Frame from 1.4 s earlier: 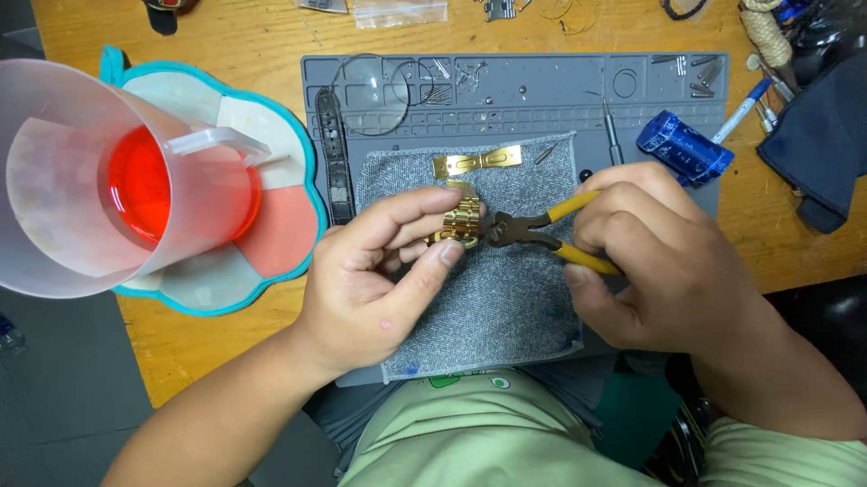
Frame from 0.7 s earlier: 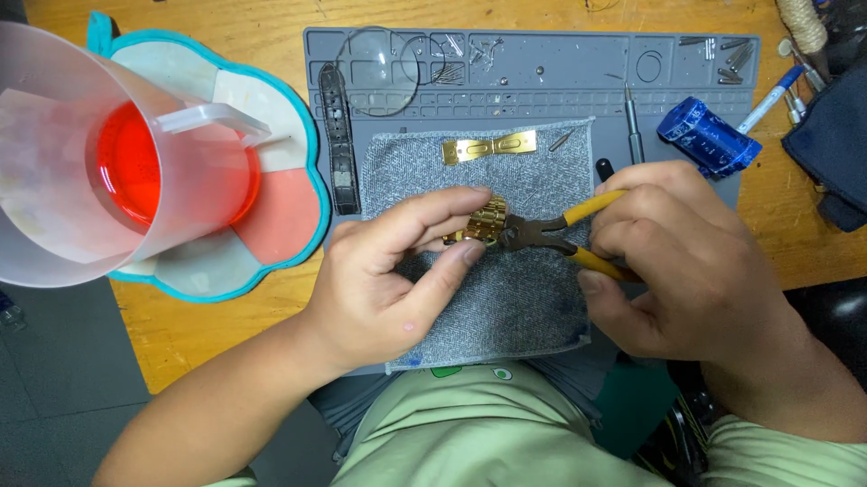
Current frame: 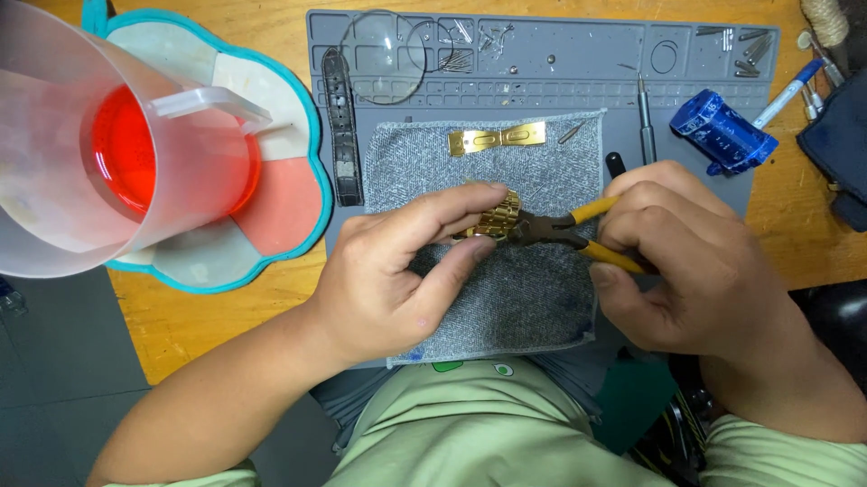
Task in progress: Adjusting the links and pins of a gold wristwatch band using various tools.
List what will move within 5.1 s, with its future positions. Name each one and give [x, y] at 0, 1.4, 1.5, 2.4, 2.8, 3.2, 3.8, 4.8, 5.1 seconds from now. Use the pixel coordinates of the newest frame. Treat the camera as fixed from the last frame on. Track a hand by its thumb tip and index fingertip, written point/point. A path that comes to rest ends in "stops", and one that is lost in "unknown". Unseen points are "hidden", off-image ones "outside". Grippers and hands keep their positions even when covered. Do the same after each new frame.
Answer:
gold wristwatch with metal link band: [496, 219] [497, 217] [496, 217] [490, 208] [483, 206] [495, 238] [507, 261] [477, 242] [478, 240]
yellow-handled end-cutting pliers: [564, 230] [565, 229] [564, 230] [585, 223] [562, 249] [571, 273] hidden hidden hidden
left hand: [475, 250]/[491, 191] [475, 247]/[490, 189] [474, 246]/[491, 189] [472, 240]/[486, 181] [471, 236]/[459, 154] [498, 303]/[550, 255] [497, 284]/[514, 244] [469, 252]/[488, 252] [475, 251]/[500, 241]
right hand: [592, 265]/[611, 256] [589, 262]/[608, 252] [592, 263]/[608, 252] [607, 255]/[628, 253] [584, 287]/[596, 273] [555, 299]/[555, 229] [538, 271]/[541, 242] [505, 251]/[502, 215] [502, 251]/[535, 233]

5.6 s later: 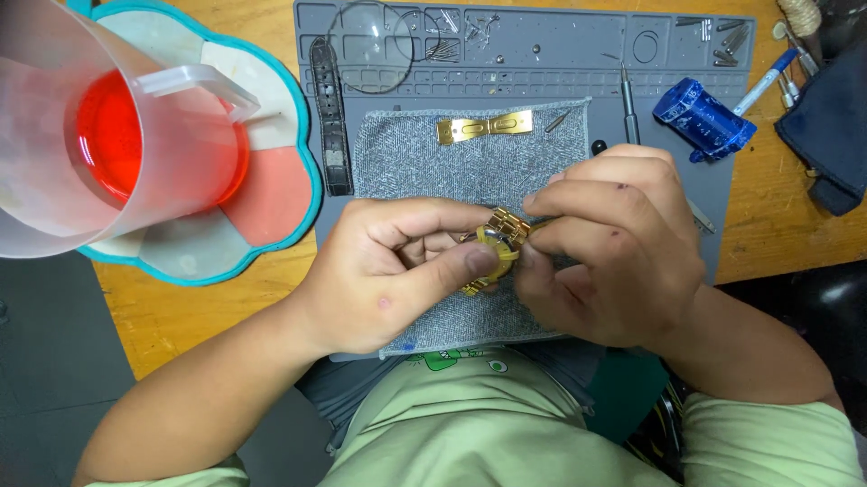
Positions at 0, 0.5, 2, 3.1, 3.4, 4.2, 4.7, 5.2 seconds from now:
gold wristwatch with metal link band: [496, 249] [494, 223] [490, 226] [489, 224] [490, 225] [485, 223] [490, 227] [495, 227]
steel tweezers: [700, 218] [694, 188] [639, 272] [636, 263] [632, 274] [628, 281] [616, 290] [623, 297]
left hand: [476, 266]/[495, 233] [478, 256]/[489, 221] [470, 260]/[487, 240] [469, 255]/[484, 232] [468, 252]/[484, 237] [460, 245]/[480, 237] [468, 245]/[485, 235] [469, 249]/[488, 236]
right hand: [519, 235]/[534, 234] [687, 210]/[705, 188] [541, 287]/[596, 247] [534, 278]/[588, 237] [533, 281]/[579, 246] [532, 287]/[578, 252] [527, 286]/[568, 265] [529, 292]/[579, 271]

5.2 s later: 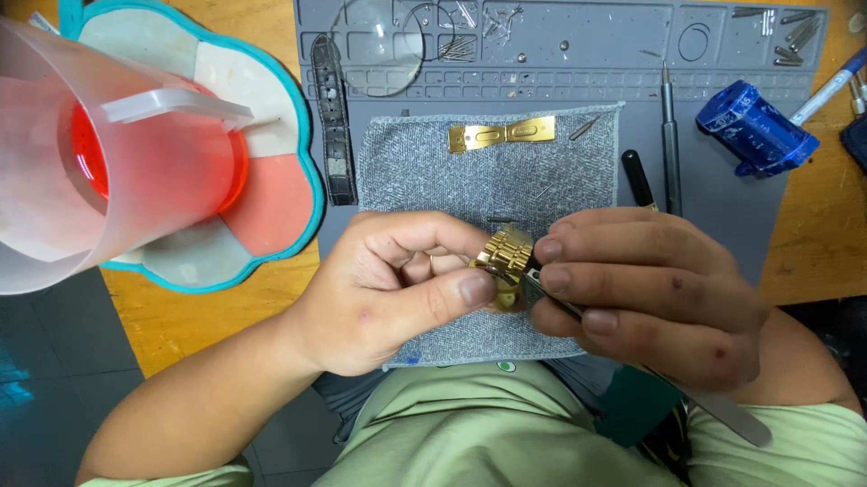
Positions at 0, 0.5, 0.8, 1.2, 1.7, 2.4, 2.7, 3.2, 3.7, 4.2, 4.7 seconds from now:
steel tweezers: [646, 361] [632, 365] [654, 356] [638, 354] [639, 367] [646, 366] [652, 364] [656, 360] [657, 354] [669, 344] [677, 337]
left hand: [475, 289]/[498, 274] [458, 265]/[486, 268] [458, 270]/[482, 277] [462, 270]/[480, 276] [464, 275]/[481, 281] [463, 279]/[484, 284] [464, 280]/[485, 287] [465, 274]/[485, 282] [471, 288]/[467, 290] [470, 304]/[498, 242] [476, 289]/[503, 228]
right hand: [539, 336]/[597, 329] [533, 340]/[585, 335] [547, 336]/[606, 326] [536, 330]/[588, 320] [537, 339]/[579, 336] [535, 333]/[607, 337] [544, 338]/[613, 335] [545, 331]/[621, 337] [548, 330]/[616, 329] [564, 327]/[633, 319] [567, 316]/[643, 307]

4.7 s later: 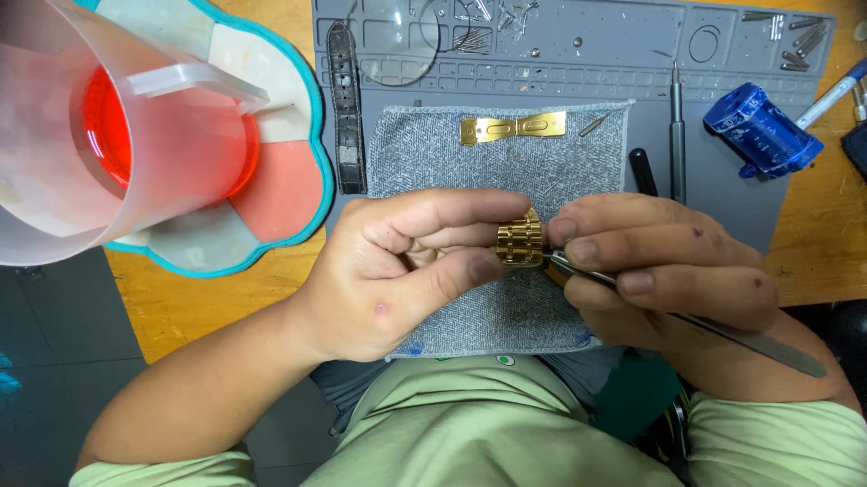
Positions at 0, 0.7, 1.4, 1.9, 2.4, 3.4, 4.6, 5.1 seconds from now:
gold wristwatch with metal link band: [519, 241] [518, 238] [512, 228] [511, 230] [517, 231] [521, 261] [500, 244] [502, 235]
steel tweezers: [685, 317] [682, 304] [741, 256] [627, 213] [608, 194] [585, 247] [561, 267] [569, 241]
left hand: [486, 269]/[514, 209] [485, 265]/[514, 206] [483, 259]/[508, 192] [484, 260]/[503, 198] [488, 260]/[507, 199] [489, 279]/[513, 149] [509, 277]/[521, 227] [509, 265]/[521, 210]
right hand: [575, 299]/[653, 285] [568, 287]/[650, 279] [655, 236]/[680, 216] [554, 252]/[545, 235] [549, 240]/[540, 232] [543, 269]/[517, 193] [547, 270]/[538, 220] [549, 245]/[545, 197]

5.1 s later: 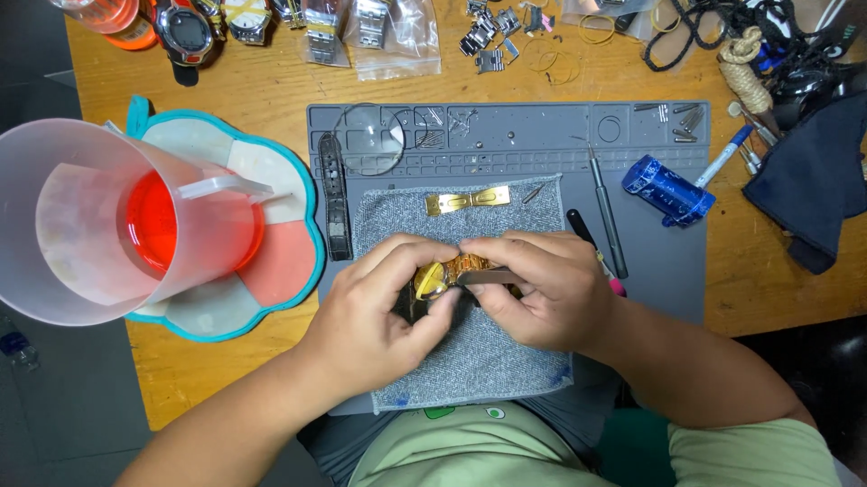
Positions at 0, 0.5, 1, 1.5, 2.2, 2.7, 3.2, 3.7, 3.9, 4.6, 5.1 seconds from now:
gold wristwatch with metal link band: [442, 276] [437, 274] [441, 290] [439, 289] [428, 311] [429, 315] [433, 320] [433, 315] [445, 313] [468, 267] [448, 264]
steel tweezers: [494, 277] [509, 258] [510, 212] [532, 236] [492, 327] [499, 341] [490, 319] [484, 299] [486, 293] [609, 222] [623, 246]
left hand: [448, 298]/[450, 255] [437, 290]/[450, 262] [438, 292]/[462, 299] [443, 307]/[458, 305] [428, 329]/[426, 341] [434, 333]/[429, 345] [431, 340]/[439, 348] [428, 337]/[445, 333] [443, 327]/[445, 321] [445, 284]/[442, 274] [425, 271]/[420, 261]
right hand: [482, 282]/[470, 245] [486, 267]/[475, 250] [527, 233]/[485, 233] [494, 281]/[506, 257] [458, 329]/[456, 309] [455, 337]/[456, 318] [459, 337]/[459, 322] [476, 351]/[466, 296] [494, 308]/[491, 301] [613, 231]/[606, 211] [490, 279]/[495, 275]

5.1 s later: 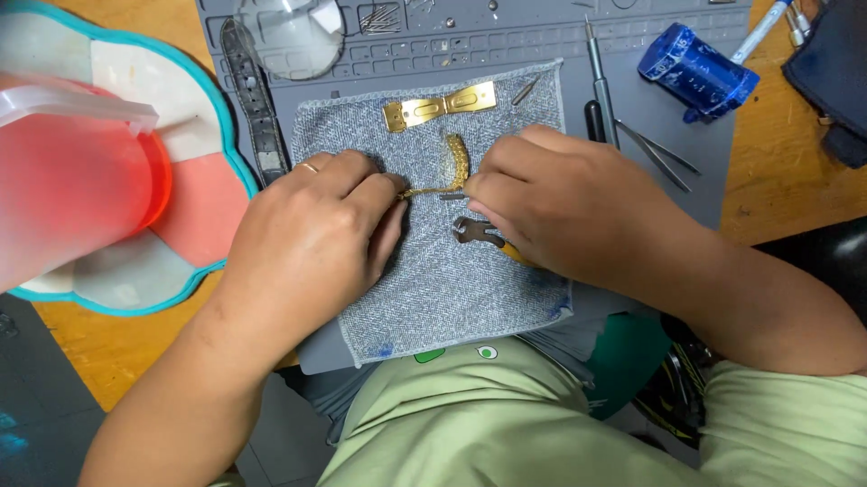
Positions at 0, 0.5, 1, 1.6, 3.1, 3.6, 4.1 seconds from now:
gold wristwatch with metal link band: [427, 189] [410, 173] [398, 184] [397, 185] hidden hidden hidden
small thin metal pin: [454, 196] [432, 190] [407, 184] [401, 185] hidden hidden hidden
left hand: [396, 202]/[389, 189] [389, 194]/[378, 193] [385, 191]/[385, 186] [385, 197]/[382, 193] [382, 196]/[378, 188] stops
right hand: [481, 205]/[487, 200] [462, 212]/[438, 182] [418, 187]/[407, 181] [415, 187]/[405, 177] [406, 186]/[395, 176] stops

